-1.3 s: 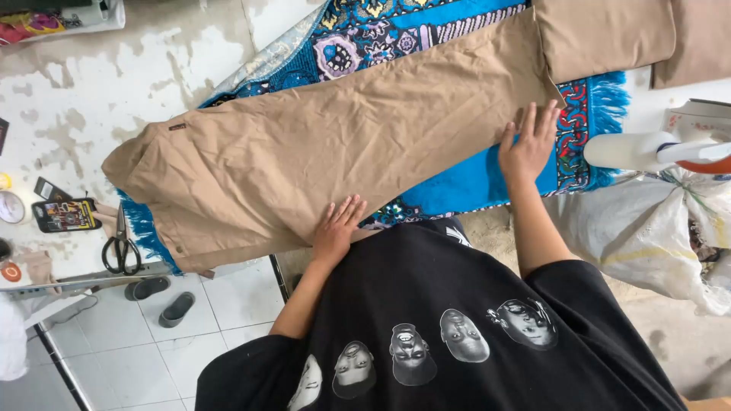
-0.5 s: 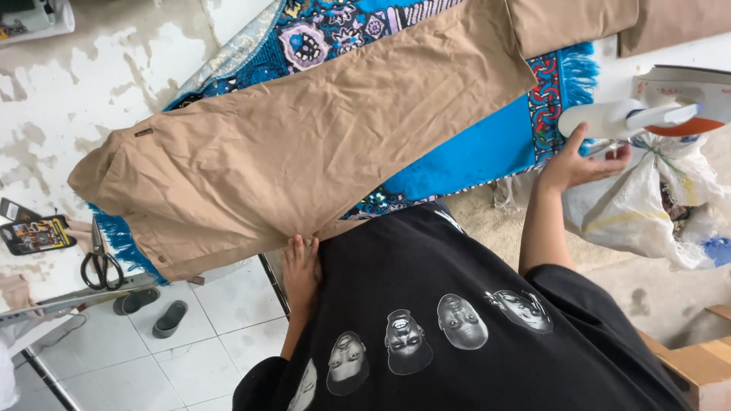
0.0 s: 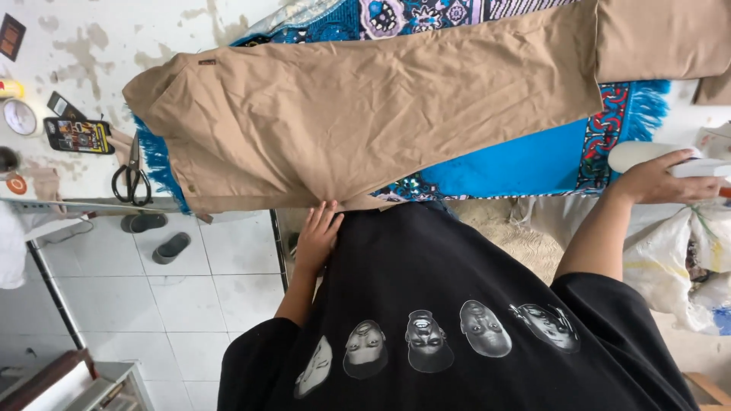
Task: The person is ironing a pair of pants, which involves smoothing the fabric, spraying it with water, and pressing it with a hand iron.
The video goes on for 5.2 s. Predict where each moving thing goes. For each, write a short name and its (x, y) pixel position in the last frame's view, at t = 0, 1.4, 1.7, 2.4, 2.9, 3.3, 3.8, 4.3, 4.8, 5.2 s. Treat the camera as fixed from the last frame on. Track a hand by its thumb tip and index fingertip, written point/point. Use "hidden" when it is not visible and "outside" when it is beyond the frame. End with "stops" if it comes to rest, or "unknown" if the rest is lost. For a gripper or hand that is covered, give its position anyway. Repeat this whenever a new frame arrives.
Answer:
white spray bottle: (660, 161) (424, 264) (424, 262) (500, 221) (562, 195) (581, 191) (590, 187) (578, 191) (545, 208) (461, 221)
left hand: (337, 228)/(343, 215) (265, 186)/(269, 172) (264, 182)/(268, 168) (341, 147)/(344, 133) (479, 82)/(488, 69) (516, 55)/(523, 31) (538, 48)/(530, 51) (473, 72)/(466, 84) (345, 236)/(337, 259) (304, 247)/(307, 253)
right hand: (701, 152)/outside (446, 256)/(443, 247) (443, 259)/(442, 248) (519, 202)/(516, 192) (572, 172)/(567, 161) (592, 170)/(581, 162) (602, 172)/(590, 162) (588, 173)/(577, 166) (562, 178)/(553, 179) (454, 212)/(452, 208)

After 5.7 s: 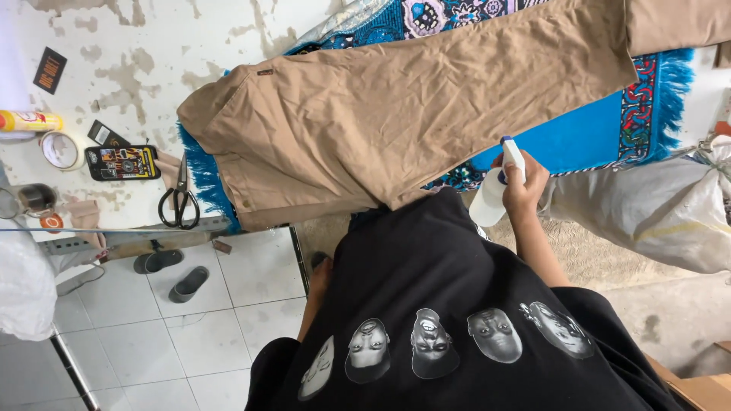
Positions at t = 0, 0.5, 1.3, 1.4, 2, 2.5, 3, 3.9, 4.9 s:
white spray bottle: (495, 191) (497, 187) (463, 217) (459, 213) (438, 197) (472, 236) (496, 231) (600, 180) (503, 161)
left hand: (329, 252)/(333, 254) (316, 244)/(321, 250) (321, 252)/(319, 245) (321, 250)/(320, 247) (316, 267)/(310, 257) (304, 247)/(309, 253) (309, 241)/(318, 251) (326, 219)/(341, 233) (322, 251)/(337, 259)
right hand: (503, 167)/(494, 166) (518, 157)/(511, 154) (462, 198)/(459, 192) (454, 194)/(450, 183) (447, 184)/(436, 172) (474, 210)/(470, 212) (506, 199)/(502, 206) (654, 146)/(629, 149) (490, 136)/(503, 120)

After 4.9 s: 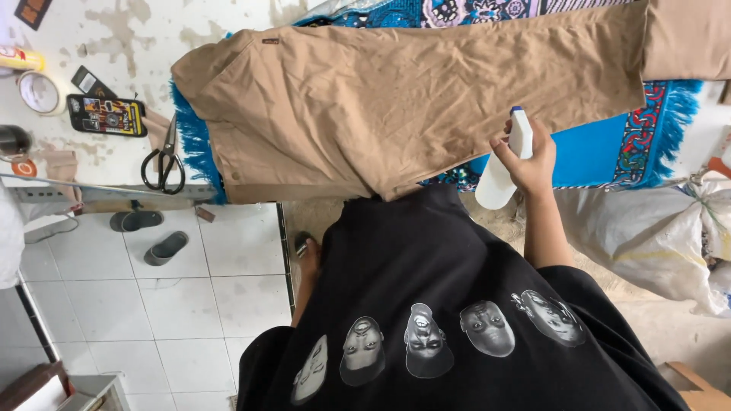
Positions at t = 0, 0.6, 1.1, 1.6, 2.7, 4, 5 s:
white spray bottle: (503, 169) (421, 208) (390, 201) (378, 189) (333, 186) (401, 209) (437, 230)
left hand: (308, 235)/(322, 245) (285, 241)/(293, 245) (281, 240)/(288, 244) (274, 238)/(283, 243) (279, 240)/(284, 248) (289, 231)/(294, 239) (290, 230)/(297, 236)
right hand: (493, 142)/(508, 128) (402, 194)/(401, 187) (378, 194)/(375, 180) (366, 180)/(361, 170) (307, 189)/(309, 173) (388, 202)/(397, 208) (420, 198)/(436, 215)

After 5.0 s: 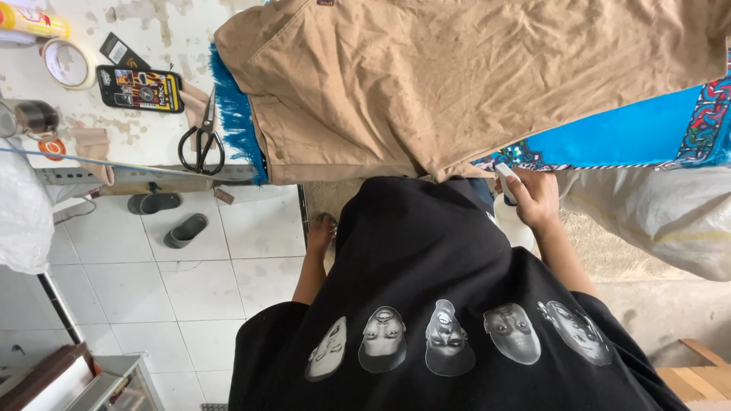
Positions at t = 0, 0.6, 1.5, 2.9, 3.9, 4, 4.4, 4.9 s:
white spray bottle: (512, 211) (637, 187) outside outside stops
white and orange iron: hidden outside outside outside (659, 188) (638, 157) (587, 81) (550, 89)
wrinkled tan pants: (440, 78) (440, 78) (440, 78) (417, 78) (439, 72) (439, 72) (423, 79) (423, 79)
left hand: (329, 211)/(334, 217) (373, 203)/(371, 208) (466, 192)/(454, 197) (412, 201)/(393, 204) (465, 161)/(464, 161) (470, 158)/(468, 160) (464, 160)/(469, 153) (465, 168)/(463, 155)
right hand: (498, 176)/(513, 194) (652, 180)/(673, 162) outside outside (676, 197)/(686, 201) (657, 168)/(665, 166) (607, 65)/(619, 58) (568, 78)/(578, 68)

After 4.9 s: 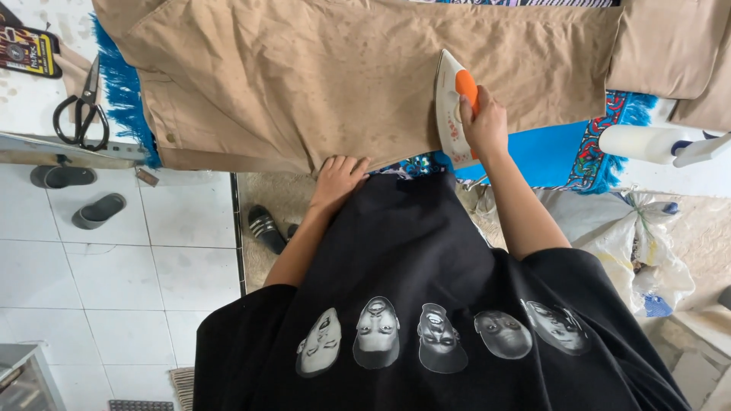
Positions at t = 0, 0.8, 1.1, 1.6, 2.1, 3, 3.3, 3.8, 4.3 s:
white and orange iron: (457, 105) (470, 147) (485, 147) (555, 132) (547, 130) (559, 77) (584, 70) (455, 106) (560, 91)
left hand: (369, 173)/(368, 160) (420, 135)/(419, 100) (415, 137)/(406, 98) (415, 138)/(407, 100) (415, 145)/(413, 109) (408, 146)/(400, 108) stops
right hand: (462, 96)/(475, 88) (472, 148)/(487, 148) (490, 144)/(503, 148) (575, 125)/(577, 140) (556, 121)/(564, 127) (562, 68)/(584, 69) (586, 72)/(606, 58) (450, 122)/(462, 100) (563, 95)/(582, 86)

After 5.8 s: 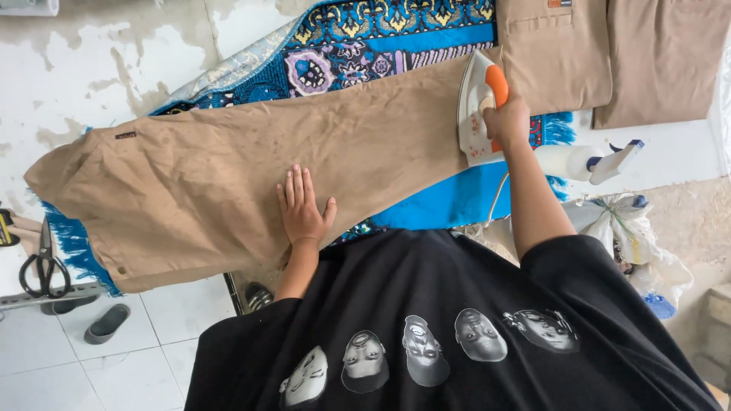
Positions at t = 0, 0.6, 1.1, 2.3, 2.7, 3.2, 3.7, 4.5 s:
white and orange iron: (482, 106) (362, 161) (466, 127) (476, 111) (486, 103) (363, 111) (481, 80) (461, 88)
left hand: (332, 201)/(306, 169) (332, 201)/(306, 170) (328, 204)/(298, 175) (324, 167)/(310, 139) (324, 119)/(321, 94) (308, 123)/(302, 93) stops
right hand: (487, 110)/(495, 98) (367, 181)/(369, 164) (473, 131)/(478, 123) (483, 120)/(489, 110) (496, 113)/(504, 94) (364, 128)/(367, 116) (491, 82)/(495, 65) (475, 95)/(482, 82)

